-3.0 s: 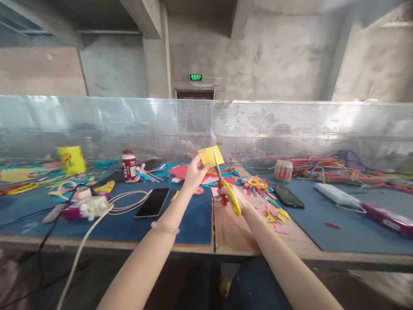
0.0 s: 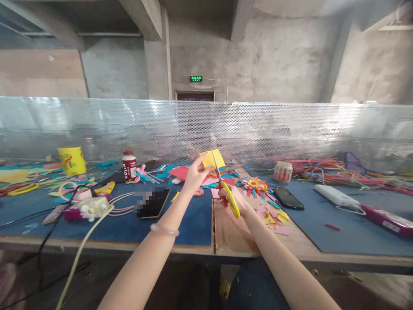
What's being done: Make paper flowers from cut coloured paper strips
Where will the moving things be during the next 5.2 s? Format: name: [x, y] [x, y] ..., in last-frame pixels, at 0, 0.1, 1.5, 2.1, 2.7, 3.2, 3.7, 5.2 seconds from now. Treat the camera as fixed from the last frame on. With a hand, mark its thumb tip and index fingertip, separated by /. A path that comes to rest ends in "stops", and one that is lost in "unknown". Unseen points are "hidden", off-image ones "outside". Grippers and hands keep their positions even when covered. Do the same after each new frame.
yellow and red handled scissors: [223, 186] [223, 186] [223, 187] [224, 186] [229, 187] [233, 194] [235, 196] [232, 204]
yellow paper sheet: [210, 159] [210, 159] [211, 159] [208, 162] [203, 168] [209, 174] [214, 178] [218, 178]
left hand: [213, 167]/[208, 154] [213, 167]/[208, 153] [212, 168]/[208, 152] [213, 169]/[209, 154] [203, 168]/[201, 159] [209, 173]/[211, 170] [213, 177]/[216, 174] [216, 180]/[218, 180]
right hand: [219, 193]/[216, 189] [220, 193]/[216, 189] [220, 193]/[224, 199] [220, 190]/[223, 196] [230, 192]/[232, 192] [238, 198]/[239, 198] [236, 193]/[240, 190] [224, 185]/[218, 183]

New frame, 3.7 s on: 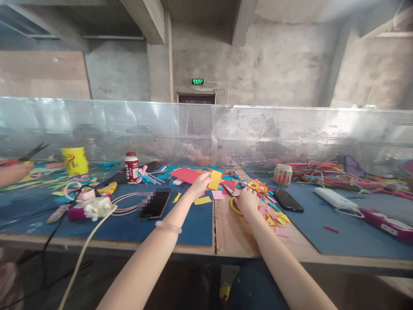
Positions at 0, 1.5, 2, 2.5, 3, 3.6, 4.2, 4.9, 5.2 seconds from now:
yellow paper sheet: [215, 180] [220, 180] [225, 180] [229, 177] [230, 176] [231, 175] stops
left hand: [214, 179]/[218, 176] [218, 181]/[219, 182] [220, 183]/[222, 180] [224, 184]/[226, 180] [225, 181]/[227, 179] stops
right hand: [237, 195]/[241, 192] [225, 187]/[219, 184] [225, 185]/[223, 185] [228, 180]/[227, 182] [229, 179]/[230, 179] [227, 181]/[226, 180] [228, 179]/[229, 183] stops

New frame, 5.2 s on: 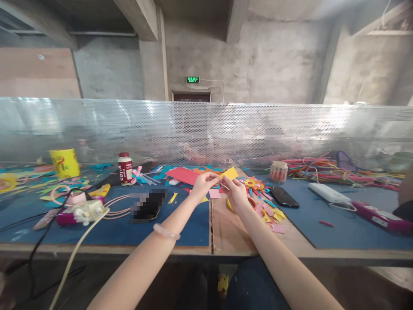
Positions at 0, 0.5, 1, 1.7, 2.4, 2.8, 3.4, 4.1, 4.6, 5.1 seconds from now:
yellow and red handled scissors: [229, 204] [229, 204] [229, 204] [229, 204] [229, 204] [229, 204] [229, 204] [229, 204] [231, 198] [233, 196]
yellow paper sheet: [230, 175] [230, 175] [230, 175] [230, 174] [229, 175] [229, 175] [228, 174] [218, 172] [220, 175] [226, 188]
left hand: [221, 178]/[220, 179] [221, 179]/[220, 179] [221, 178]/[221, 180] [223, 179]/[220, 180] [221, 180]/[220, 182] [220, 180]/[221, 182] [221, 182]/[220, 184] [217, 178]/[215, 179] [218, 180]/[215, 181] [224, 192]/[221, 191]
right hand: [225, 177]/[226, 180] [226, 177]/[226, 180] [226, 177]/[227, 180] [226, 177]/[228, 180] [224, 178]/[224, 181] [222, 179]/[221, 183] [227, 178]/[229, 186] [232, 184]/[230, 188] [234, 198]/[237, 196] [235, 197]/[240, 190]

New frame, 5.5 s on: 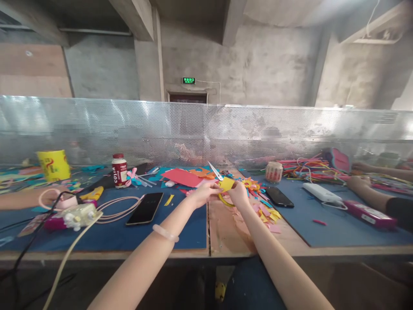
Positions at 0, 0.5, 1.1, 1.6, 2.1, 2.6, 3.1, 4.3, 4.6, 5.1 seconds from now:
yellow and red handled scissors: [225, 187] [222, 181] [223, 176] [247, 182] [235, 185] [215, 190] stops
yellow paper sheet: [226, 183] [220, 174] [217, 173] [211, 170] [206, 168] [199, 160] [206, 164] stops
left hand: [225, 191]/[223, 190] [218, 182]/[218, 183] [214, 181]/[213, 182] [209, 176]/[206, 176] [202, 168]/[200, 169] [197, 162]/[193, 159] [204, 165]/[199, 162] [207, 167]/[202, 164] stops
right hand: [224, 189]/[224, 185] [222, 178]/[219, 183] [217, 187]/[229, 179] [235, 180]/[239, 172] [225, 186]/[222, 183] [213, 198]/[212, 195] [214, 199]/[209, 193] [213, 198]/[218, 204] [214, 198]/[218, 204] [213, 198]/[211, 201]

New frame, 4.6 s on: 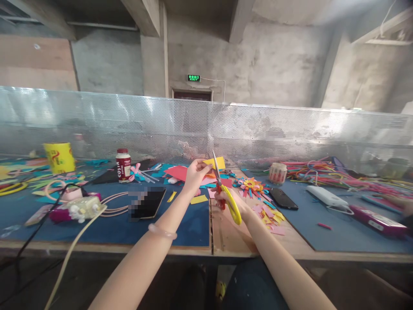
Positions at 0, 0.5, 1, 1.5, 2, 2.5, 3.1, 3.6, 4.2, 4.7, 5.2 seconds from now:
yellow and red handled scissors: [221, 188] [218, 189] [215, 189] [213, 190] [216, 189] [217, 189] [224, 182] [226, 191] [227, 195] stops
yellow paper sheet: [212, 164] [213, 164] [212, 164] [212, 164] [212, 164] [212, 164] [203, 161] [186, 165] [191, 166] [195, 167] [213, 179]
small yellow paper square: hidden hidden hidden hidden hidden hidden [197, 194] [197, 194] [194, 199] [192, 203] [194, 206]
left hand: [212, 165]/[207, 162] [212, 165]/[207, 162] [211, 165]/[207, 162] [212, 165]/[208, 162] [211, 166]/[209, 163] [212, 166]/[209, 162] [206, 163]/[204, 163] [185, 164]/[185, 165] [191, 166]/[191, 168] [196, 167]/[195, 169] [213, 179]/[213, 181]
right hand: [218, 196]/[222, 202] [217, 196]/[215, 199] [218, 198]/[220, 204] [218, 197]/[220, 205] [219, 198]/[221, 204] [219, 198]/[220, 202] [223, 186]/[224, 192] [223, 191]/[224, 190] [197, 193]/[203, 194] [195, 208]/[197, 208] [218, 176]/[215, 180]

